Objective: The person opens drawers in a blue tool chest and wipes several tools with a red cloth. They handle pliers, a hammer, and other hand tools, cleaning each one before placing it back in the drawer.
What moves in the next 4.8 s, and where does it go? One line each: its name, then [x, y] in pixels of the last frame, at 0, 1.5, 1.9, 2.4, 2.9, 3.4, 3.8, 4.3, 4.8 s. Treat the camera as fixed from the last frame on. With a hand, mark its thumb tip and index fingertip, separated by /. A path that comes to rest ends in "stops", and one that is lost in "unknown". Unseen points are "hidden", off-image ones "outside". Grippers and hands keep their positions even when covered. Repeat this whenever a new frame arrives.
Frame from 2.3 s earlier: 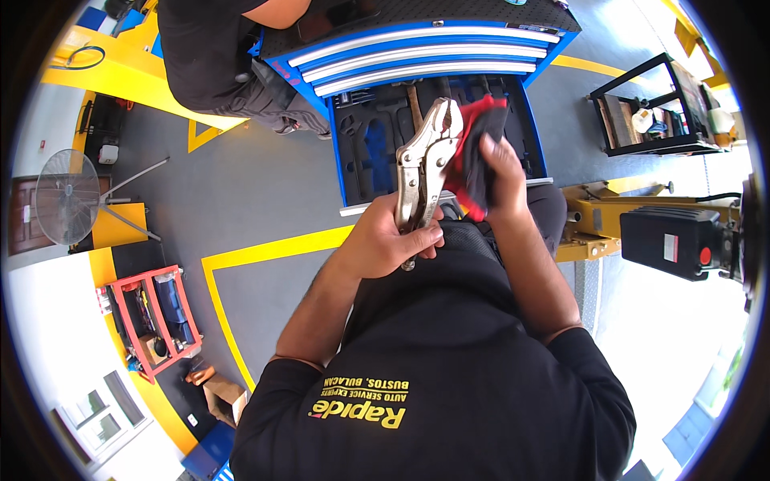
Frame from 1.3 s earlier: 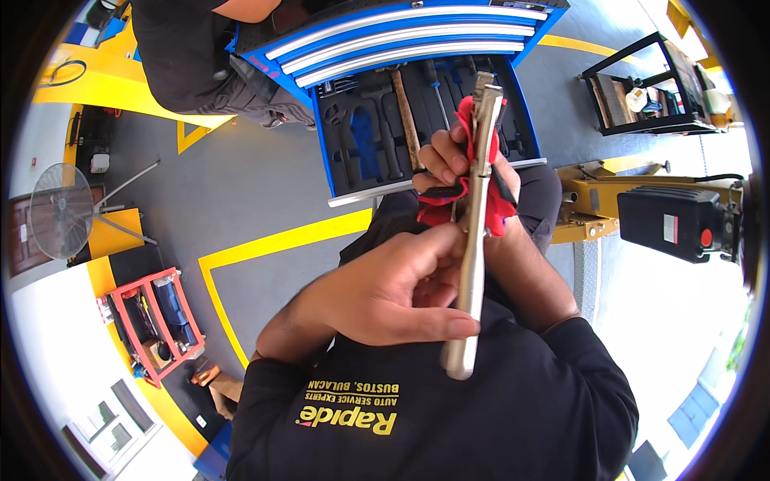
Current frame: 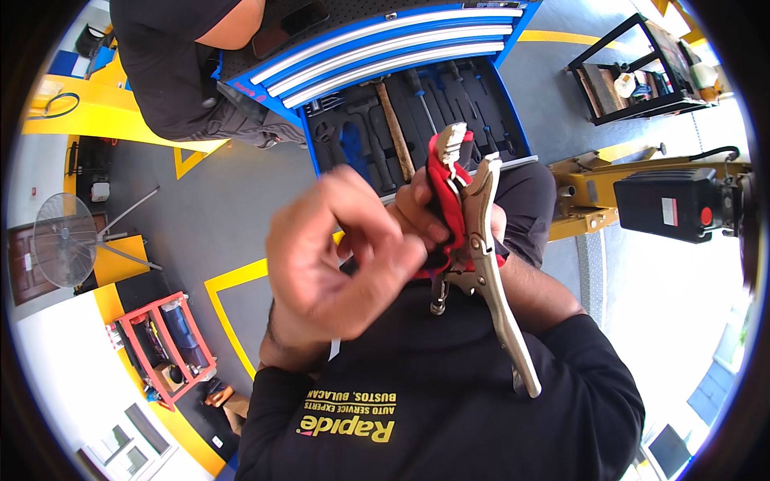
silver locking pliers: [478, 228] [445, 241] [451, 239] [431, 253] [455, 259] [475, 251] [488, 242] [502, 215] [495, 212]
red and black cloth: [448, 216] [408, 263] [414, 265] [403, 282] [435, 306] [447, 267] [452, 269] [472, 254] [465, 247]
left hand: [423, 251]/[390, 236] [391, 205]/[392, 161] [402, 203]/[418, 168] [381, 223]/[391, 190] [399, 256]/[414, 208] [410, 263]/[430, 215] [416, 263]/[437, 214] [416, 241]/[438, 205] [410, 239]/[432, 204]
right hand: [499, 200]/[423, 195] [491, 292]/[383, 241] [501, 291]/[396, 260] [518, 327]/[412, 259] [508, 314]/[423, 285] [501, 319]/[438, 289] [499, 316]/[445, 286] [503, 306]/[435, 270] [503, 303]/[436, 269]

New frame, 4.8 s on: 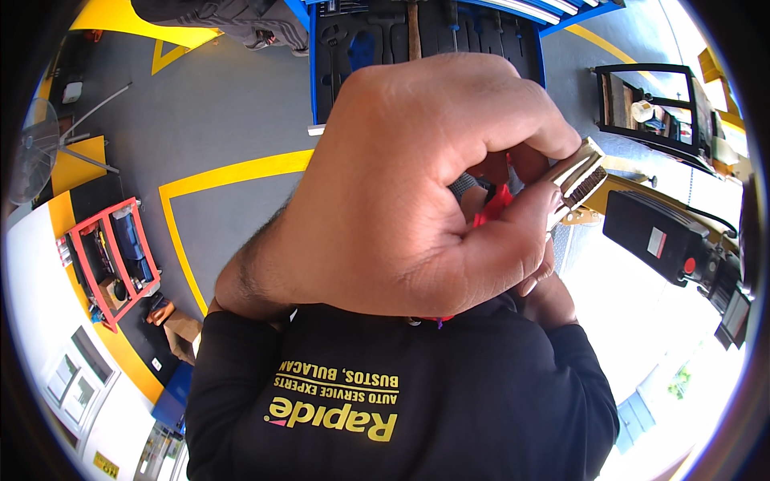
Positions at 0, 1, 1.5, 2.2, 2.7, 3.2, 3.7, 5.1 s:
silver locking pliers: [574, 183] [533, 151] [534, 157] [502, 91] [427, 124] [411, 124] [339, 89] [363, 68]
red and black cloth: [493, 204] [476, 199] [479, 201] [516, 90] [473, 125] [563, 123] [494, 115] [476, 127]
left hand: [508, 182]/[559, 147] [476, 84]/[495, 48] [484, 83]/[496, 50] [485, 222]/[458, 88] [410, 220]/[446, 126] [412, 180]/[433, 131] [351, 112]/[343, 105] [365, 108]/[354, 93]
right hand: [516, 281]/[454, 220] [540, 258]/[431, 153] [558, 244]/[440, 171] [489, 120]/[497, 68] [477, 102]/[487, 84] [582, 103]/[573, 88] [497, 106]/[504, 100] [480, 120]/[487, 113]

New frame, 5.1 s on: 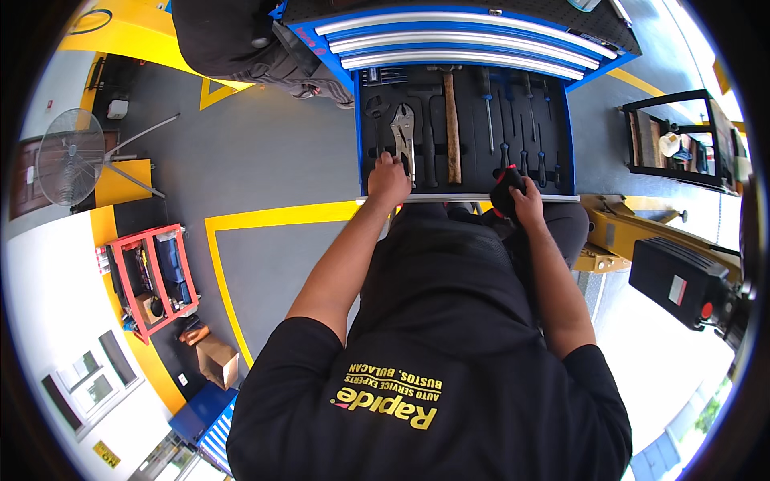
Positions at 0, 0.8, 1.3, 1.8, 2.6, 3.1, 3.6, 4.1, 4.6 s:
red and black cloth: [507, 192] [529, 184] [514, 200] [511, 190] [528, 171] [535, 163] [583, 165] [574, 194] [579, 205]
black mallet: [427, 132] [427, 132] [427, 132] [450, 121] [553, 204] [622, 278] [666, 327] [661, 357] [667, 366]
left hand: [406, 177]/[396, 161] [415, 185]/[406, 168] [435, 146]/[416, 146] [438, 148]/[417, 148] [436, 215]/[428, 200] [460, 232]/[454, 205] [465, 236]/[463, 210] [456, 238]/[462, 211] [457, 236]/[466, 213]
right hand: [510, 186]/[517, 178] [533, 180]/[530, 173] [531, 183]/[512, 175] [531, 177]/[510, 173] [553, 164]/[524, 150] [530, 171]/[543, 142] [608, 159]/[581, 138] [593, 181]/[583, 167] [600, 198]/[584, 168]

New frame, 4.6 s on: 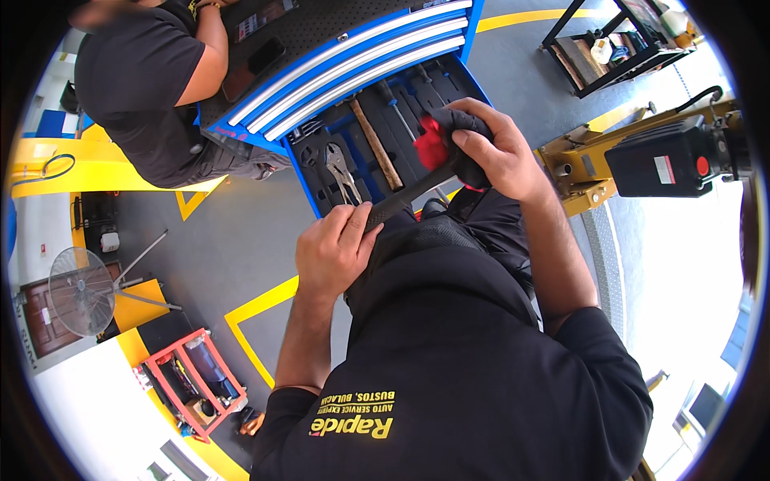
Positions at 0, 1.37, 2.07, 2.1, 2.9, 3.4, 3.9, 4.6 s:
red and black cloth: [455, 144] [453, 115] [460, 113] [469, 103] [418, 142] [402, 139] [442, 150] [446, 160]
black mallet: [413, 192] [404, 185] [409, 183] [409, 180] [414, 161] [390, 158] [353, 160] [349, 150]
left hand: [379, 228]/[370, 205] [391, 222]/[376, 200] [396, 232]/[404, 222] [391, 231]/[402, 223] [399, 223]/[421, 226] [403, 214]/[402, 217] [382, 193]/[381, 195] [371, 185]/[359, 178]
right hand: [464, 125]/[445, 111] [467, 107]/[456, 97] [483, 85]/[463, 75] [496, 77]/[467, 67] [419, 117]/[399, 122] [397, 126]/[397, 121] [440, 168]/[446, 149] [446, 174]/[449, 155]

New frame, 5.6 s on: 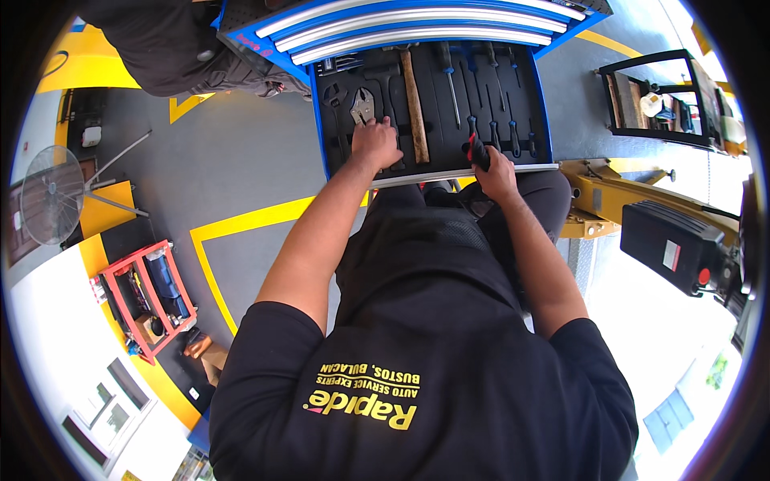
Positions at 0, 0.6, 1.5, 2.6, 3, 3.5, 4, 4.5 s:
red and black cloth: [478, 153] [475, 152] [473, 157] [487, 138] [515, 122] [523, 135] [501, 155] [457, 126]
black mallet: [387, 106] [412, 118] stops
wooden-handled ball-peen hammer: [414, 105] [414, 105] [420, 102] [471, 153] [510, 170] [561, 178] [550, 211] [498, 164]
left hand: [392, 154]/[390, 129] [397, 100]/[388, 80] [424, 131]/[393, 118] [426, 201]/[420, 175] [455, 213]/[453, 190] [481, 220]/[477, 201] [452, 105]/[505, 102] [430, 111]/[477, 92]
right hand: [474, 165]/[483, 147] [474, 165]/[482, 149] [470, 171]/[479, 152] [521, 127]/[491, 113] [546, 106]/[537, 97] [546, 116]/[546, 102] [515, 126]/[511, 95] [494, 182]/[506, 120]

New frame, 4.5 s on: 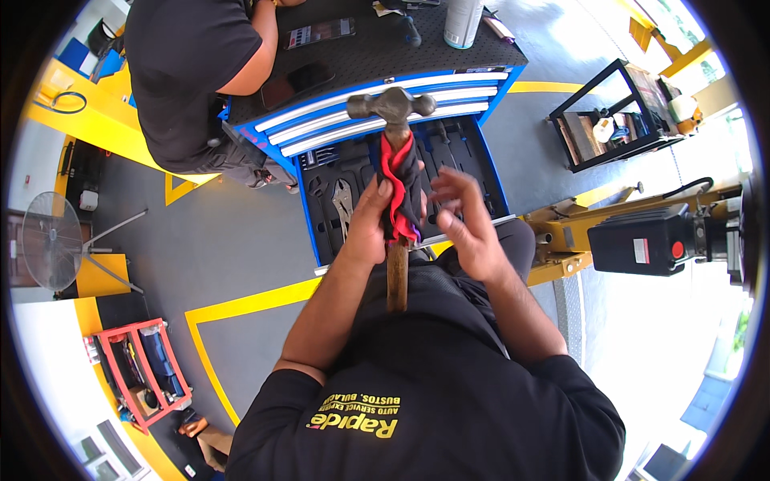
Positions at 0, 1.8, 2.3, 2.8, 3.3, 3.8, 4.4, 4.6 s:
red and black cloth: [399, 186] [377, 162] [373, 181] [370, 203] [365, 204] stops
wooden-handled ball-peen hammer: [397, 186] [364, 160] [361, 177] [366, 208] stops
silver spray can with red nozzle: [463, 22] hidden [449, 155] [420, 213] [377, 213] [373, 220] [372, 228] [362, 216]
left hand: [378, 177]/[413, 161] [380, 159]/[373, 141] [368, 182]/[368, 160] [356, 195]/[363, 193] [331, 194]/[360, 186] [347, 201]/[362, 192] stops
right hand: [431, 220]/[436, 176] outside [456, 176]/[483, 117] [420, 224]/[407, 183] [383, 224]/[368, 196] [381, 232]/[364, 205] [384, 237]/[363, 214] [375, 228]/[356, 202]

